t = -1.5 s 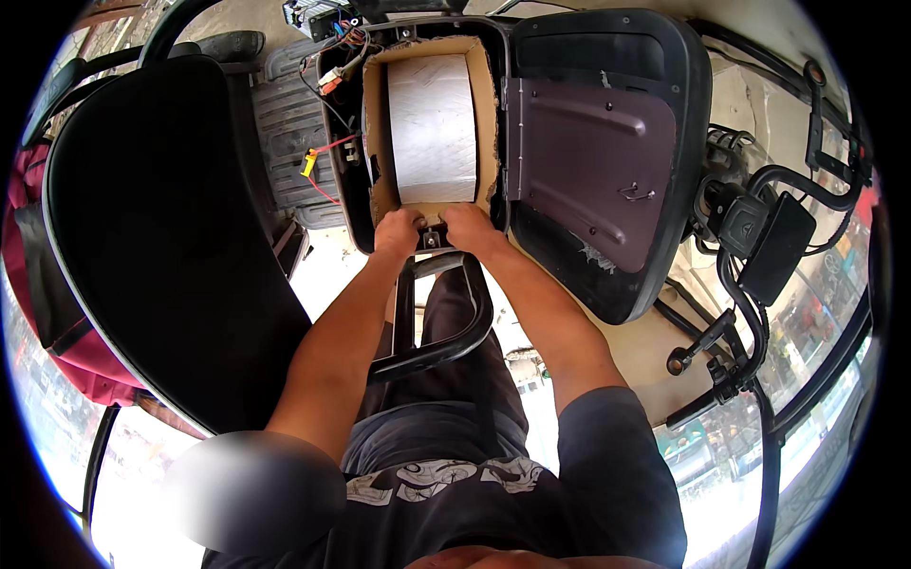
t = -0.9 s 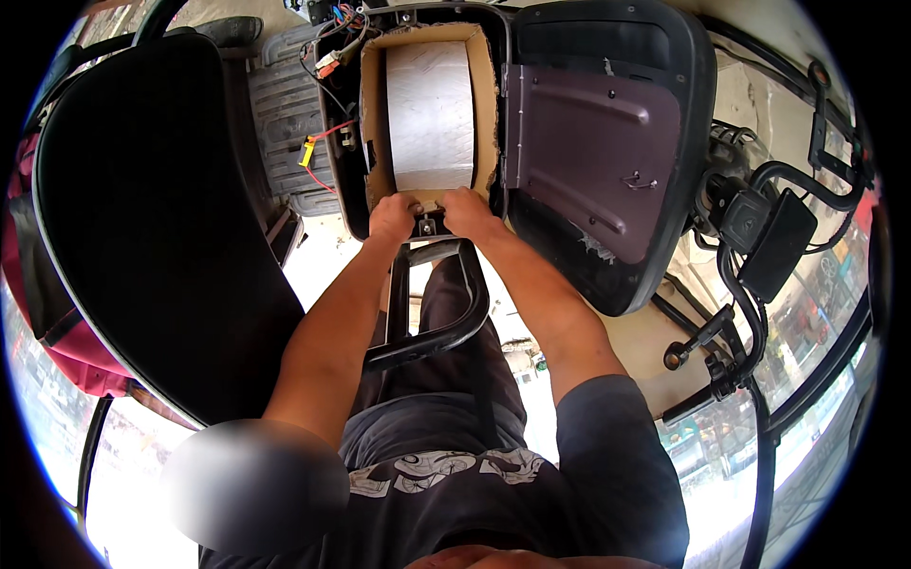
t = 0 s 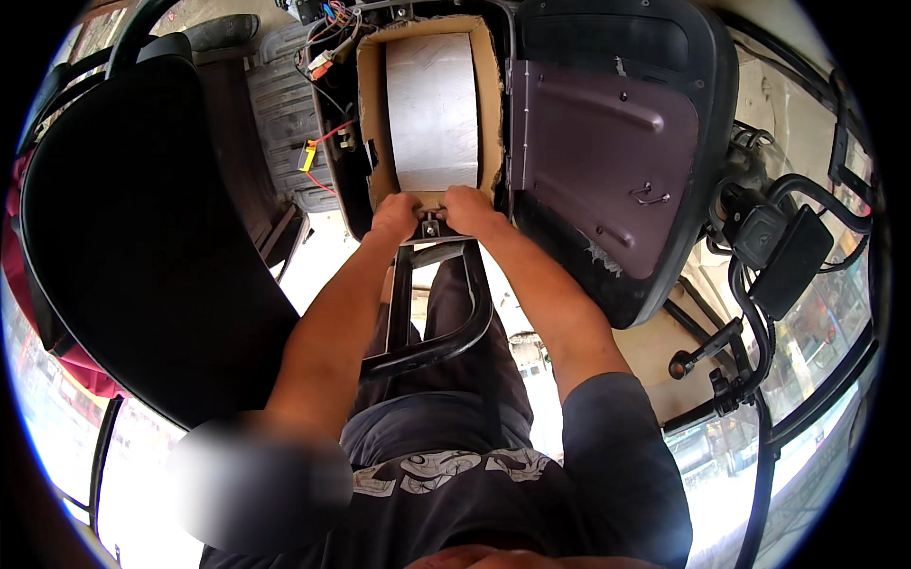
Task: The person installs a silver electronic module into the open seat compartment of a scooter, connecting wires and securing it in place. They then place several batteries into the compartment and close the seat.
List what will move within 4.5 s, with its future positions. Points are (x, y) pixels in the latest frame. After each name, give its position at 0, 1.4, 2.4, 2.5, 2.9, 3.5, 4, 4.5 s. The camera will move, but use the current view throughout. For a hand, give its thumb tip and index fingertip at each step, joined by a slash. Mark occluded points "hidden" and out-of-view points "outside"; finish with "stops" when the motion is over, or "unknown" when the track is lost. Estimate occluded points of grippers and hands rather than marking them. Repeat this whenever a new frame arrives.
brown cardboard box liner: (430, 114) (440, 128) (438, 133) (440, 132) (439, 128) (452, 130) stops
left hand: (419, 216)/(418, 208) (427, 266)/(409, 236) (395, 341)/(392, 338) stops
right hand: (439, 219)/(449, 213) (452, 23)/(448, 35) (441, 33)/(439, 23) (444, 33)/(443, 23) (444, 25)/(438, 20) (429, 173)/(449, 163) (432, 193)/(449, 158) (432, 183)/(449, 158)

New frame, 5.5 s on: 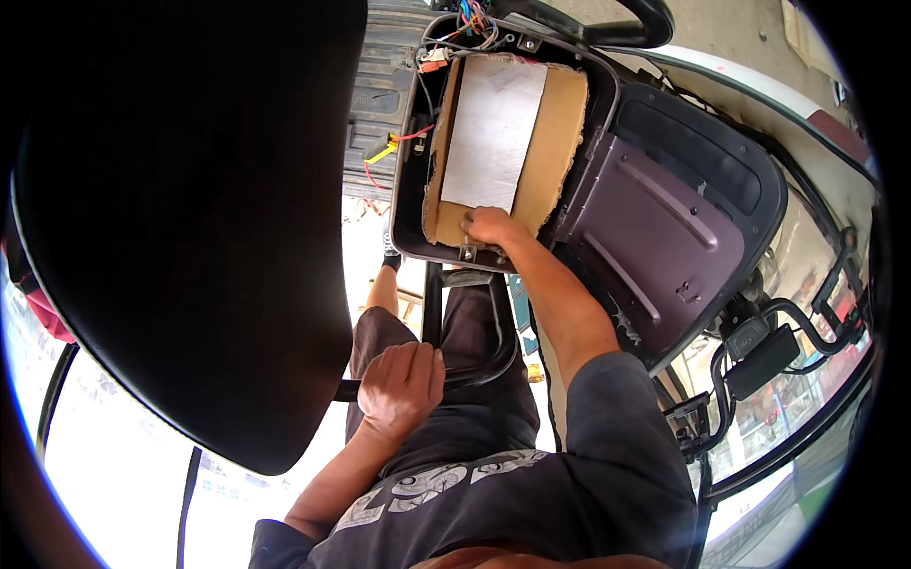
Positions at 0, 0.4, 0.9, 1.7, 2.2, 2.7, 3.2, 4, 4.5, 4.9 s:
right hand: (463, 223)/(473, 226) (462, 222)/(473, 219) (454, 203)/(473, 195) (456, 195)/(475, 194) (461, 184)/(476, 188) (474, 201)/(488, 180) outside outside outside outside

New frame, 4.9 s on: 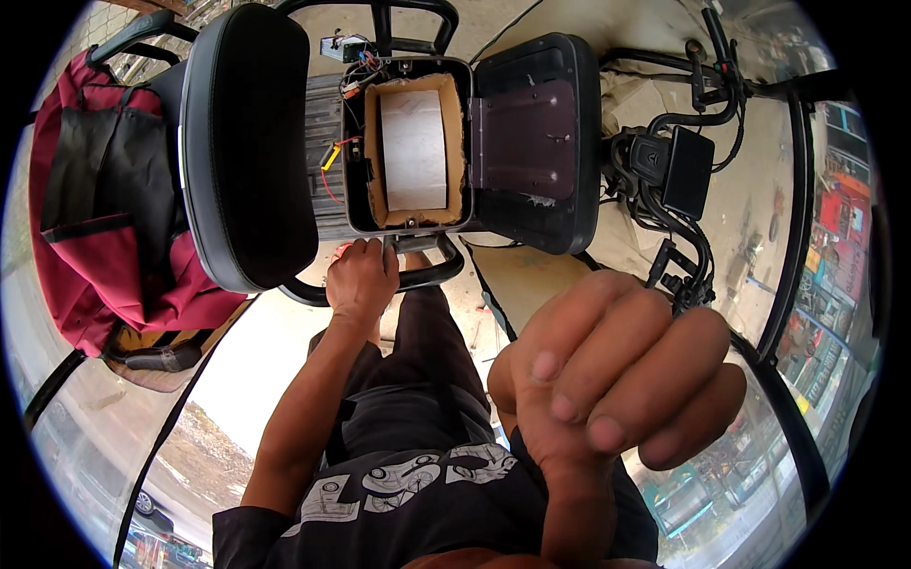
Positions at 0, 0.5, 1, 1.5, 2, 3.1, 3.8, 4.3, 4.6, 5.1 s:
left hand: (388, 251)/(377, 252) (387, 250)/(377, 251) (387, 250)/(375, 261) (390, 255)/(379, 259) (391, 267)/(381, 261) (385, 277)/(381, 280) (384, 272)/(381, 274) (384, 277)/(380, 276) (386, 284)/(380, 287) (388, 271)/(379, 274)
right hand: (494, 536)/(645, 456) (509, 518)/(632, 447) (590, 172)/(573, 180) (455, 195)/(460, 195) (429, 129)/(431, 123) (401, 161)/(405, 121) (402, 204)/(413, 184) (400, 134)/(418, 122) (395, 105)/(412, 91) (395, 106)/(413, 86)

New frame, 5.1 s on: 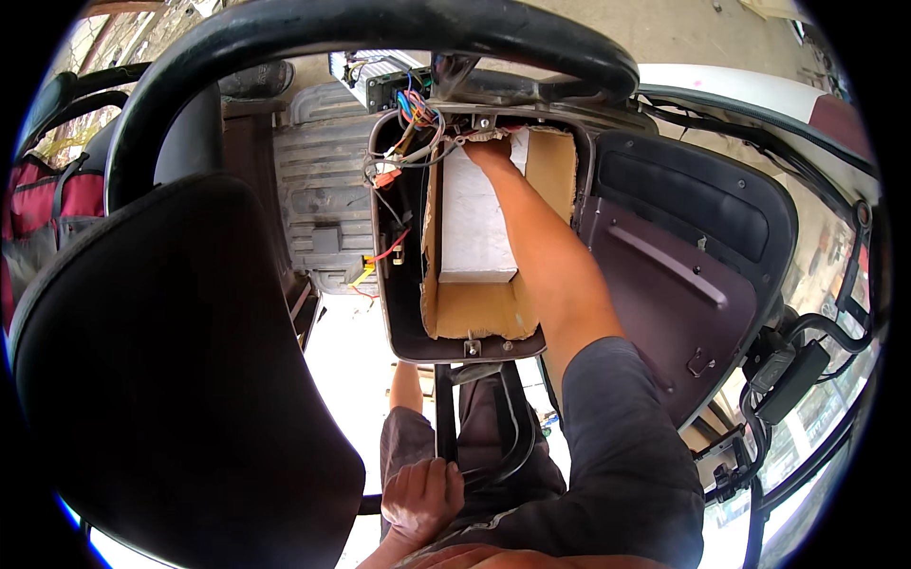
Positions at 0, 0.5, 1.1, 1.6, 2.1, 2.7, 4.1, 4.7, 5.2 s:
left hand: (449, 463)/(439, 466) (447, 464)/(439, 461) (442, 461)/(437, 460) (440, 453)/(436, 447) (450, 446)/(437, 445) (455, 446)/(445, 439) (269, 89)/(280, 103) (287, 67)/(298, 78) (334, 52)/(348, 57)
right hand: (452, 127)/(477, 98) (433, 144)/(458, 122) (444, 241)/(457, 237) (453, 264)/(463, 262) (474, 289)/(484, 288) (481, 343)/(492, 331) (511, 402)/(518, 395) (498, 434)/(504, 434) (505, 437)/(509, 437)

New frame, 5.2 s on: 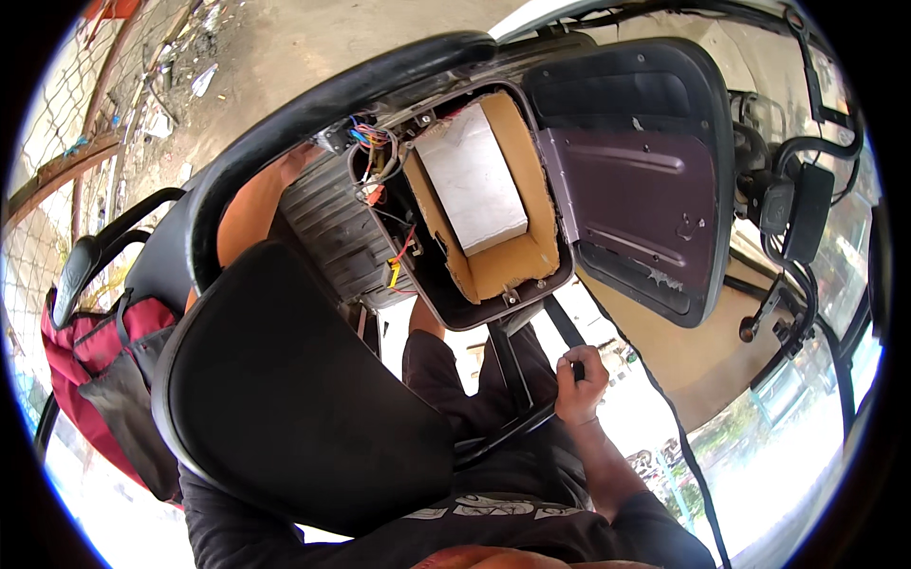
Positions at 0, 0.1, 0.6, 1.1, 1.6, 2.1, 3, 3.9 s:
silver finned electronic module: (332, 138) (339, 131) (331, 137) (381, 153) (378, 156) (374, 156) (342, 137) (343, 140)
wire bundle with connectors: (373, 159) (373, 159) (373, 159) (373, 159) (373, 159) (373, 159) (404, 178) (428, 173)
left hand: (292, 118)/(306, 116) (301, 117)/(312, 113) (255, 131)/(261, 122) (282, 172)/(255, 140) (309, 186)/(274, 155) (367, 192)/(302, 137) (327, 161)/(294, 138) (287, 160)/(277, 146)
right hand: (564, 362)/(568, 360) (567, 364)/(571, 363) (565, 367)/(570, 366) (567, 369)/(572, 366) (561, 366)/(566, 363) (475, 248)/(459, 252) (368, 212)/(371, 204) (462, 182)/(445, 196)

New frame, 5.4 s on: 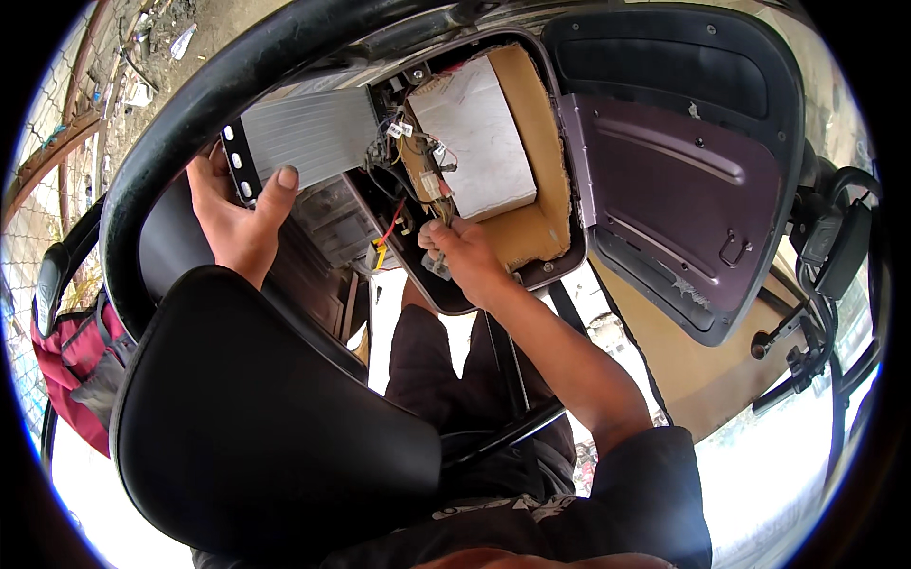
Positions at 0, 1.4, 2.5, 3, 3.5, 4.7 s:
silver finned electronic module: (302, 138) (333, 173) (323, 192) (338, 193) (311, 190) (322, 203)
wire bundle with connectors: (421, 171) (428, 177) (395, 175) (409, 166) (399, 166) (399, 166)
left hand: (291, 164)/(222, 116) (339, 226)/(252, 152) (322, 245)/(246, 197) (345, 244)/(271, 202) (312, 237)/(236, 197) (335, 254)/(270, 220)
right hand: (430, 225)/(422, 237) (448, 214)/(456, 198) (405, 202)/(404, 200) (439, 163)/(437, 164) (418, 85)/(413, 82) (427, 103)/(458, 99)

